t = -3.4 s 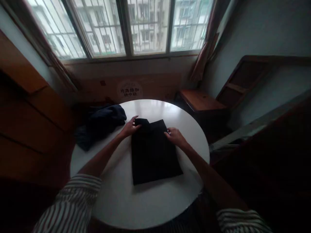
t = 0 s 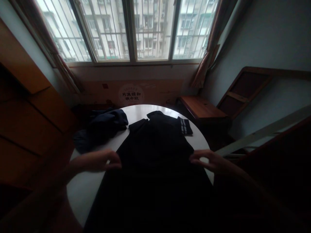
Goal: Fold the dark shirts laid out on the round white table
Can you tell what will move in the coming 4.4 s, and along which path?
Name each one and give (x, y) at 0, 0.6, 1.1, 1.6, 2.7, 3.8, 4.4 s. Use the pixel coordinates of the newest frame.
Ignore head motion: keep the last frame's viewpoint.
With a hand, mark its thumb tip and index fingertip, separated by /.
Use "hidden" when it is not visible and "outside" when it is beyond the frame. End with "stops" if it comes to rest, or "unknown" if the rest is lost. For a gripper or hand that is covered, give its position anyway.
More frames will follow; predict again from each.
black polo shirt with striped sleeve: (155, 162) (155, 158) (156, 158) (157, 157) (154, 154) (157, 147) (157, 149)
left hand: (125, 157)/(124, 160) (131, 116)/(130, 116) (148, 120)/(148, 118) (161, 121)/(161, 124) (141, 122)/(138, 121) (151, 121)/(148, 117) (131, 118)/(128, 114)
right hand: (193, 162)/(189, 161) (181, 129)/(184, 125) (161, 122)/(162, 117) (163, 124)/(162, 115) (162, 123)/(162, 120) (163, 116)/(166, 113) (143, 192)/(134, 170)

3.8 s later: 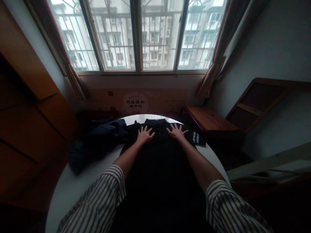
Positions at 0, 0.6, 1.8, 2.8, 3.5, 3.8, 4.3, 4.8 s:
black polo shirt with striped sleeve: (160, 165) (161, 168) (161, 181) (161, 172) stops
left hand: (155, 133)/(152, 128) (133, 130)/(130, 124) outside (122, 123)/(121, 120) (133, 135)/(136, 132) (147, 139)/(143, 132) stops
right hand: (168, 128)/(171, 124) outside/(131, 201) outside (116, 191)/(112, 176) (105, 232)/(100, 198) outside/(97, 214) (179, 135)/(178, 130) (174, 133)/(178, 129)

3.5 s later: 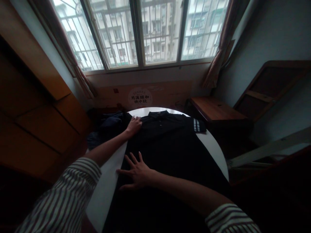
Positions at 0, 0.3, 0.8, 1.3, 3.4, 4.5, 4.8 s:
left hand: (139, 125)/(141, 123) (152, 128)/(148, 123) (152, 128)/(148, 123) (152, 127)/(148, 122) (179, 169)/(181, 154) (134, 120)/(127, 114) (144, 119)/(144, 114)
right hand: (122, 192)/(116, 171) (121, 204)/(115, 181) (181, 123)/(180, 119) (176, 122)/(180, 119) unknown

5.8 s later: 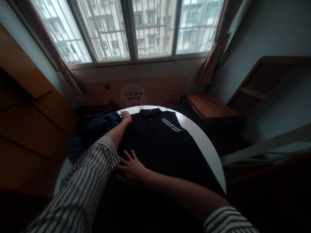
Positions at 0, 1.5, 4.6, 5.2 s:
black polo shirt with striped sleeve: (156, 154) (154, 173) (161, 138) (160, 138)
left hand: (130, 115)/(128, 115) outside/(104, 231) (131, 115)/(130, 114) (142, 152)/(146, 142)
right hand: (115, 178)/(112, 166) (221, 218)/(224, 199) (184, 111)/(186, 112) (184, 156)/(178, 143)

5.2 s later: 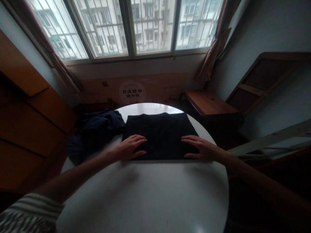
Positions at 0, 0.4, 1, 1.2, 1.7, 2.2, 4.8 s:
black polo shirt with striped sleeve: (161, 136) (160, 137) (161, 155) (160, 154) (163, 183) (166, 174) (192, 160)
left hand: (144, 150)/(148, 140) (124, 156)/(135, 150) (113, 181)/(126, 175) (113, 177)/(125, 170) (71, 185)/(85, 169) (124, 135)/(124, 132) (245, 208)/(249, 181)
right hand: (186, 154)/(180, 140) (205, 153)/(193, 149) (219, 180)/(204, 175) (213, 172)/(198, 166) unknown

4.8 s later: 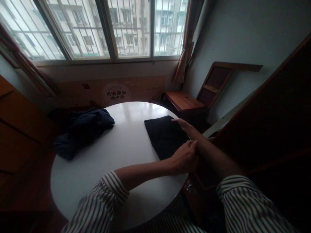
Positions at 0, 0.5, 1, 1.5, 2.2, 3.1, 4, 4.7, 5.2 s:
black polo shirt with striped sleeve: (168, 136) (169, 139) (169, 141) (164, 137) (165, 138) (163, 137) (148, 139) (150, 142) (149, 140)
left hand: (198, 155)/(199, 140) (170, 168)/(173, 159) unknown

